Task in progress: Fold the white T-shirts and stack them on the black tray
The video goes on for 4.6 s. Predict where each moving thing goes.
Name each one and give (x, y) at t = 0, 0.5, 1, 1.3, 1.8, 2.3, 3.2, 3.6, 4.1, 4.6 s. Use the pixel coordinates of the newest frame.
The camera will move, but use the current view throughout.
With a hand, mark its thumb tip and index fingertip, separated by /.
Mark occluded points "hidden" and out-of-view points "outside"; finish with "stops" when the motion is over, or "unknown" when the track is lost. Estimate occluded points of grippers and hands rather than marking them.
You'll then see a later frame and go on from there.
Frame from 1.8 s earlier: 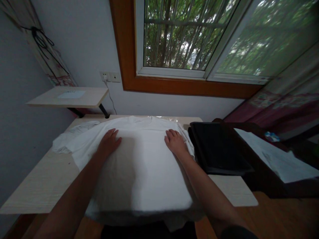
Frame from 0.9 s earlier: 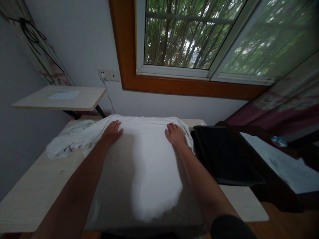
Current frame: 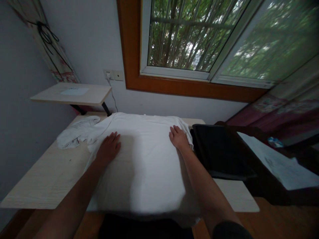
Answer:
white T-shirt: (144, 157) (144, 159) (144, 156) (144, 152) (145, 148) (145, 149) (143, 150) (143, 152) stops
left hand: (119, 144)/(120, 136) (113, 153)/(117, 145) (117, 144)/(118, 137) (119, 138)/(119, 132) (121, 132)/(121, 125) (120, 134)/(121, 128) (124, 146)/(124, 139) (123, 147)/(125, 139) (111, 151)/(114, 143) (108, 153)/(112, 145)
right hand: (171, 133)/(171, 128) (177, 148)/(175, 142) (175, 141)/(174, 135) (174, 135)/(173, 130) (173, 129)/(173, 124) (174, 130)/(173, 125) (149, 142)/(150, 134) (165, 146)/(162, 141) (179, 149)/(178, 142) (180, 150)/(179, 143)

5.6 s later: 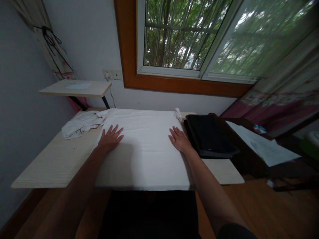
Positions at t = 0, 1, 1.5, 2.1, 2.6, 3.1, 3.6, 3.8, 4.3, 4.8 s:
left hand: (123, 137)/(123, 129) (118, 134)/(119, 128) (118, 140)/(119, 133) (129, 138)/(130, 130) (118, 136)/(118, 129) (120, 131)/(120, 125) (119, 131)/(120, 125) (120, 139)/(123, 134) (132, 174)/(135, 169) (137, 170)/(137, 172)
right hand: (170, 137)/(170, 130) (173, 134)/(172, 129) (173, 135)/(172, 129) (155, 135)/(157, 129) (169, 134)/(171, 129) (168, 130)/(170, 125) (169, 130)/(170, 125) (170, 133)/(168, 130) (157, 151)/(155, 152) (156, 156)/(155, 157)

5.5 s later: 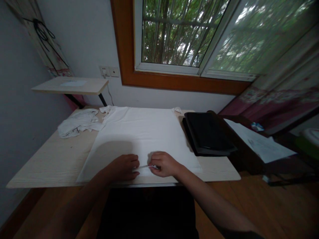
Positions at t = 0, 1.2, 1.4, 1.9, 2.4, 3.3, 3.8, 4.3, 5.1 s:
white T-shirt: (141, 137) (141, 137) (141, 137) (141, 137) (140, 137) (139, 141) (140, 140) (139, 143) (137, 145)
left hand: (136, 171)/(135, 170) (117, 140)/(118, 141) (112, 131)/(114, 128) (107, 129)/(107, 125) (106, 129)/(102, 124) (105, 131)/(99, 126) (103, 128)/(100, 124) (100, 134)/(97, 131) (97, 141)/(94, 134)
right hand: (151, 168)/(151, 169) (172, 139)/(169, 138) (174, 132)/(172, 129) (174, 128)/(174, 127) (176, 130)/(175, 130) (175, 134)/(173, 130) (177, 126)/(177, 125) (179, 132)/(179, 130) (177, 134)/(176, 133)

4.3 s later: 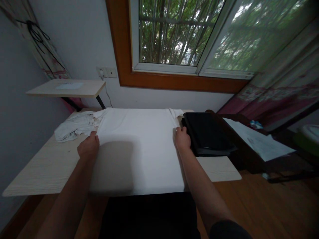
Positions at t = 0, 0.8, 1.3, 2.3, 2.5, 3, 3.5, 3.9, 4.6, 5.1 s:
left hand: (98, 137)/(95, 134) (95, 144)/(92, 137) (102, 131)/(102, 128) (91, 148)/(94, 140) (89, 150)/(93, 142) (106, 140)/(110, 136) (120, 133)/(121, 129) (121, 130)/(122, 125) (114, 135)/(114, 128) (114, 134)/(114, 127)
right hand: (178, 132)/(178, 130) (176, 135)/(175, 134) (168, 126)/(169, 125) (170, 139)/(170, 135) (170, 140)/(170, 137) (164, 131)/(161, 128) (160, 127)/(158, 123) (160, 129)/(158, 124) (159, 131)/(157, 126) (146, 121)/(147, 116)

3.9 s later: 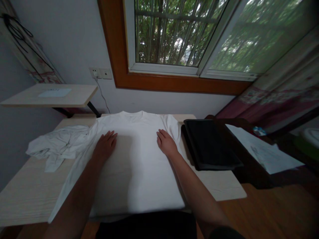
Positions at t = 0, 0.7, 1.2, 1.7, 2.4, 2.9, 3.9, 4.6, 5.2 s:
white T-shirt: (132, 161) (131, 163) (130, 162) (131, 162) (129, 164) (129, 164) (127, 164) stops
left hand: (115, 140)/(117, 134) (107, 146)/(108, 138) (108, 146)/(107, 137) (107, 146)/(106, 137) (103, 156)/(104, 145) (116, 140)/(114, 132) (109, 134)/(107, 127) stops
right hand: (159, 138)/(156, 133) (157, 142)/(155, 135) (143, 129)/(144, 122) (151, 123)/(151, 118) (153, 133)/(152, 128) (150, 132)/(151, 125) unknown

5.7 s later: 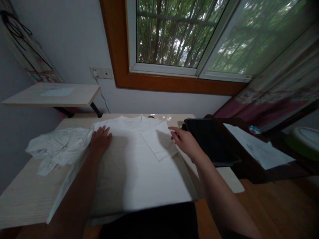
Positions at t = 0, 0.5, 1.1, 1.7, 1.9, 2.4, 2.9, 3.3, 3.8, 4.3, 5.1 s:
left hand: (110, 134)/(109, 128) (113, 135)/(116, 131) (139, 140)/(141, 134) (142, 137)/(143, 132) (143, 137)/(143, 131) (144, 137)/(143, 132) (144, 137)/(143, 133) (144, 135)/(142, 134) (145, 133)/(143, 134) (140, 133)/(139, 135) (138, 136)/(136, 136)
right hand: (171, 134)/(167, 130) (179, 156)/(174, 148) (179, 153)/(180, 153) (180, 155)/(178, 153) (180, 154)/(180, 154) (181, 152)/(182, 152) (180, 153)/(178, 150) (168, 157)/(164, 155) (168, 157)/(166, 156) (177, 157)/(174, 153) (178, 156)/(175, 149)

